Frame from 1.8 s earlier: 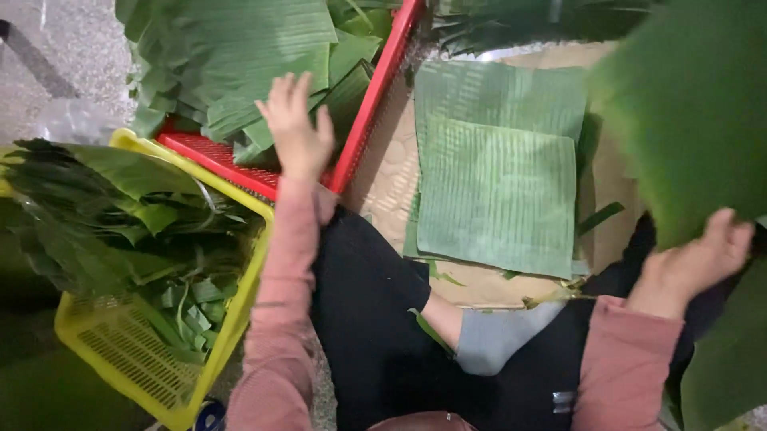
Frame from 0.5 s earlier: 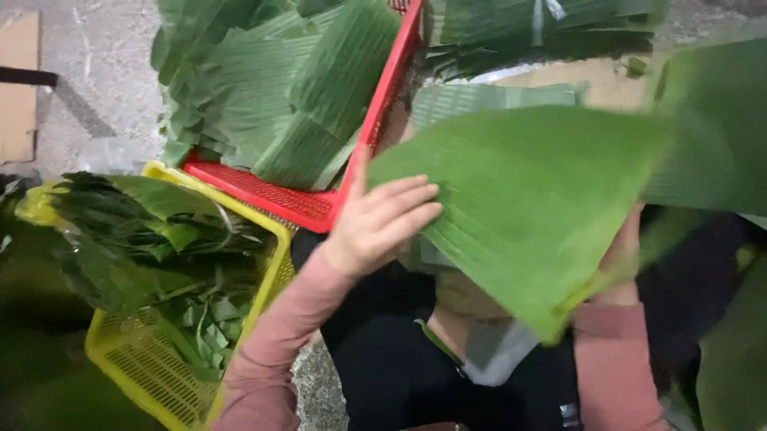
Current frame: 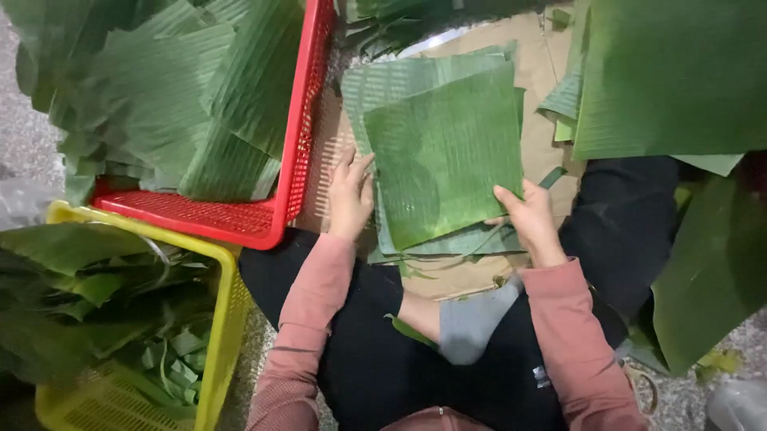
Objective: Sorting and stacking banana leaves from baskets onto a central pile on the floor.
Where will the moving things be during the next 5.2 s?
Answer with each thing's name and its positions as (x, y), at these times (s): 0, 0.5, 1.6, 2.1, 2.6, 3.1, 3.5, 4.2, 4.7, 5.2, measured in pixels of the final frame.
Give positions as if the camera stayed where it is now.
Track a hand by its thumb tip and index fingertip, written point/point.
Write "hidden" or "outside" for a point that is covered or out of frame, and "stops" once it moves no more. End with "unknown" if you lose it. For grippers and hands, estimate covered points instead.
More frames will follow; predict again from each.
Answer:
square green banana leaf: (446, 156) (440, 143) (416, 221) stops
dark ribbed banana leaf: (258, 72) (258, 72) (258, 72) (269, 85) (325, 147) (452, 138) (438, 144) (420, 134) stops
glossy folded banana leaf: (225, 165) (225, 165) (225, 165) (225, 165) (225, 165) (225, 165) (225, 165) (240, 127) (302, 88) (451, 167)
left hand: (371, 177)/(374, 157) (447, 196)/(459, 165) (442, 188)/(452, 156) (246, 111)/(249, 122) (373, 202)/(371, 194) (380, 174)/(366, 170) (384, 181)/(372, 173) (232, 164)/(193, 141) (298, 206)/(308, 191) (384, 188)/(367, 161)
right hand: (498, 188)/(501, 184) (489, 189)/(498, 195) (629, 357)/(624, 364) (610, 299)/(607, 280) (488, 215)/(455, 200) (496, 185)/(500, 177) (508, 159)/(515, 154) (513, 154)/(521, 143) (520, 159)/(478, 160) (494, 201)/(501, 199)

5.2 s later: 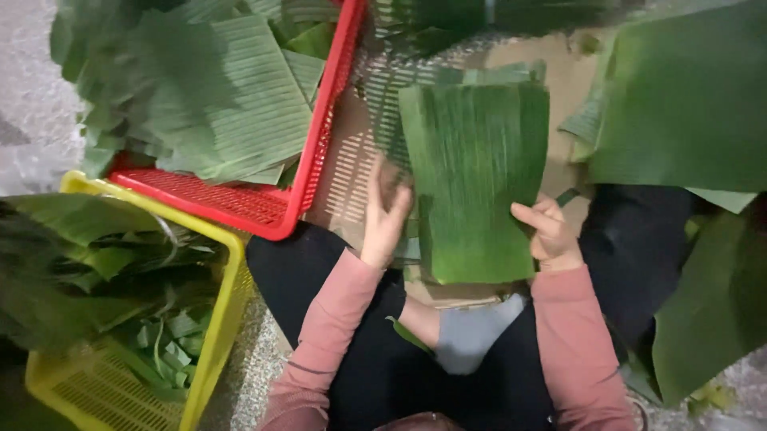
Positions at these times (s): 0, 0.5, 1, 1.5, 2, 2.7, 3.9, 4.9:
glossy folded banana leaf: (476, 180) (498, 187) (583, 120) (689, 126) stops
bright green banana leaf: hidden hidden hidden hidden (315, 37) (526, 72) (492, 120) outside
left hand: (411, 193)/(397, 164) (447, 213)/(434, 199) (385, 180)/(382, 169) (321, 67)/(313, 35) (311, 42)/(307, 39) (340, 53)/(318, 10) (450, 183)/(434, 184) (437, 171)/(420, 158)
right hand: (515, 219)/(523, 219) (552, 216)/(548, 211) (655, 182)/(664, 191) (742, 222)/(734, 230) (731, 208)/(728, 210) (709, 199)/(730, 183) (503, 223)/(500, 239) outside

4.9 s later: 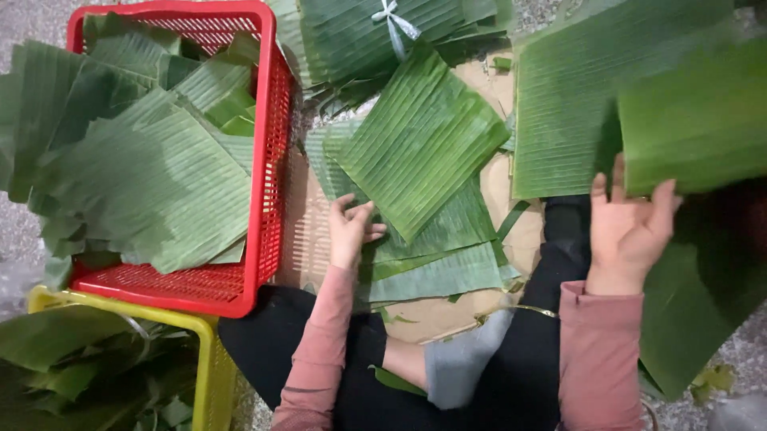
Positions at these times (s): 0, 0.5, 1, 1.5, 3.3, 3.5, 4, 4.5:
bright green banana leaf: (695, 126) (539, 105) (539, 105) (539, 105) hidden (710, 248) (654, 284) (654, 284)
yellow-green striped banana leaf: (419, 144) (401, 145) (402, 186) (392, 190) (399, 181) stops
dark green banana leaf sheet: hidden hidden hidden hidden hidden hidden (565, 305) (547, 339)
left hand: (366, 207)/(350, 199) (392, 209)/(392, 206) (346, 228)/(336, 221) (358, 231)/(352, 215) (410, 240)/(407, 219) (407, 241)/(405, 220) (408, 242)/(406, 216) (514, 355)/(517, 325)
right hand: (652, 186)/(653, 162) (482, 202)/(465, 217) (452, 227)/(463, 191) (453, 218)/(459, 185) unknown

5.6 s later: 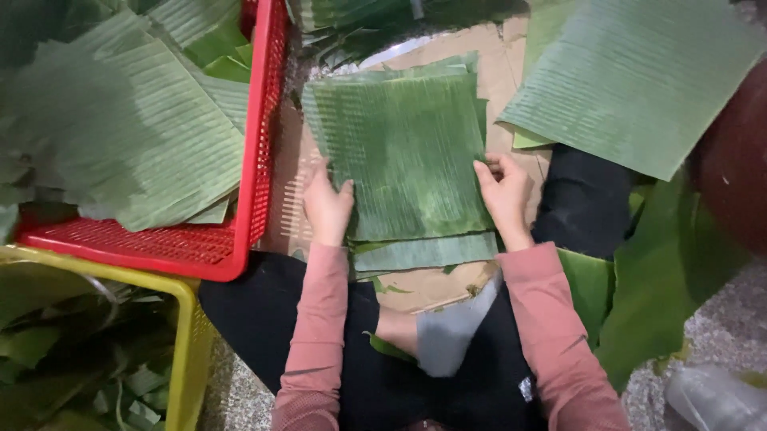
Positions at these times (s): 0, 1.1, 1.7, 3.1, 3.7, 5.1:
dark green banana leaf sheet: (405, 156) (397, 181) stops
large pale banana leaf: (156, 132) (90, 109) (417, 148) (593, 155) (633, 254) (633, 254)
pale blue-green banana leaf: hidden hidden (161, 134) (161, 134) (161, 134) (142, 118)
left hand: (354, 185)/(331, 161) (144, 150)/(141, 147) (351, 189)/(358, 182) (339, 177)/(328, 157) (190, 155)/(164, 137) (200, 231)/(160, 214)
right hand: (478, 167)/(487, 159) (488, 157)/(493, 148) (525, 150)/(489, 153) (659, 204)/(663, 199) (659, 209)/(664, 195) (488, 265)/(492, 239)

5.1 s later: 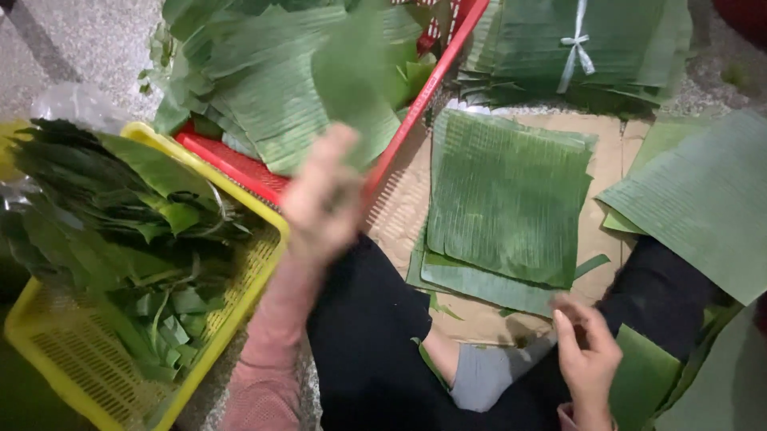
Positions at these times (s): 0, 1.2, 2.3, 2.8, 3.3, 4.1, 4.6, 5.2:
pale blue-green banana leaf: (357, 84) (506, 172) (517, 154) stops
pale light green banana leaf: hidden hidden (196, 68) (339, 74) (447, 242) (489, 241) stops
left hand: (353, 183)/(345, 156) (470, 217)/(482, 201) (236, 80)/(227, 54) (278, 87)/(268, 82) (385, 211)/(387, 212) (418, 277)/(411, 266) (435, 219)/(422, 212) (426, 210)/(421, 210)
right hand: (556, 321)/(568, 300) (551, 204)/(560, 201) (582, 225)/(592, 216) (606, 224)/(614, 217) (510, 275)/(542, 230) (541, 242)/(548, 240) (546, 245)/(560, 249) (554, 248)/(564, 254)

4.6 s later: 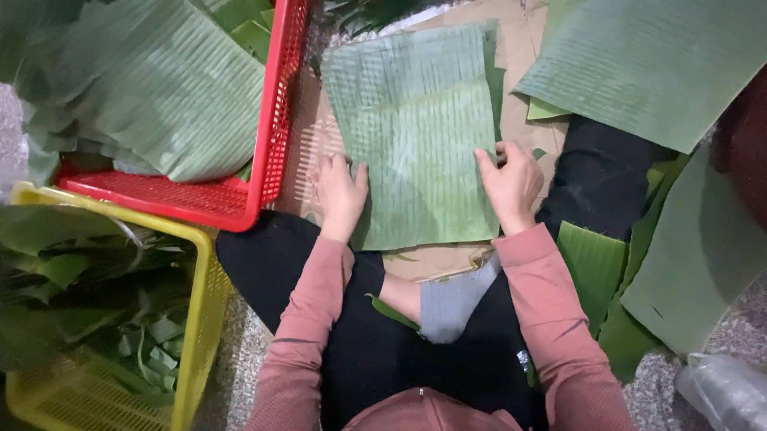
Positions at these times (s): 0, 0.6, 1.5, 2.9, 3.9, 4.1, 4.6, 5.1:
pale light green banana leaf: (425, 165) (425, 168) (444, 174) stops
wide gray-green banana leaf: (641, 66) (641, 66) (664, 24) (623, 215) stops
smooth vivid green banana leaf: hidden hidden hidden (630, 308) (429, 125) (431, 121) (640, 104) (645, 110)
left hand: (364, 167)/(348, 165) (356, 162)/(351, 163) (355, 151)/(347, 146) (514, 335)/(534, 311) (367, 146)/(350, 124) (403, 158)/(405, 138) (407, 168)/(407, 154) (412, 178)/(414, 160)
right hand: (479, 153)/(495, 153) (489, 154)/(501, 156) outside outside (481, 169)/(489, 164) (487, 165)/(490, 158) (682, 159)/(712, 170) (645, 253)/(673, 258)

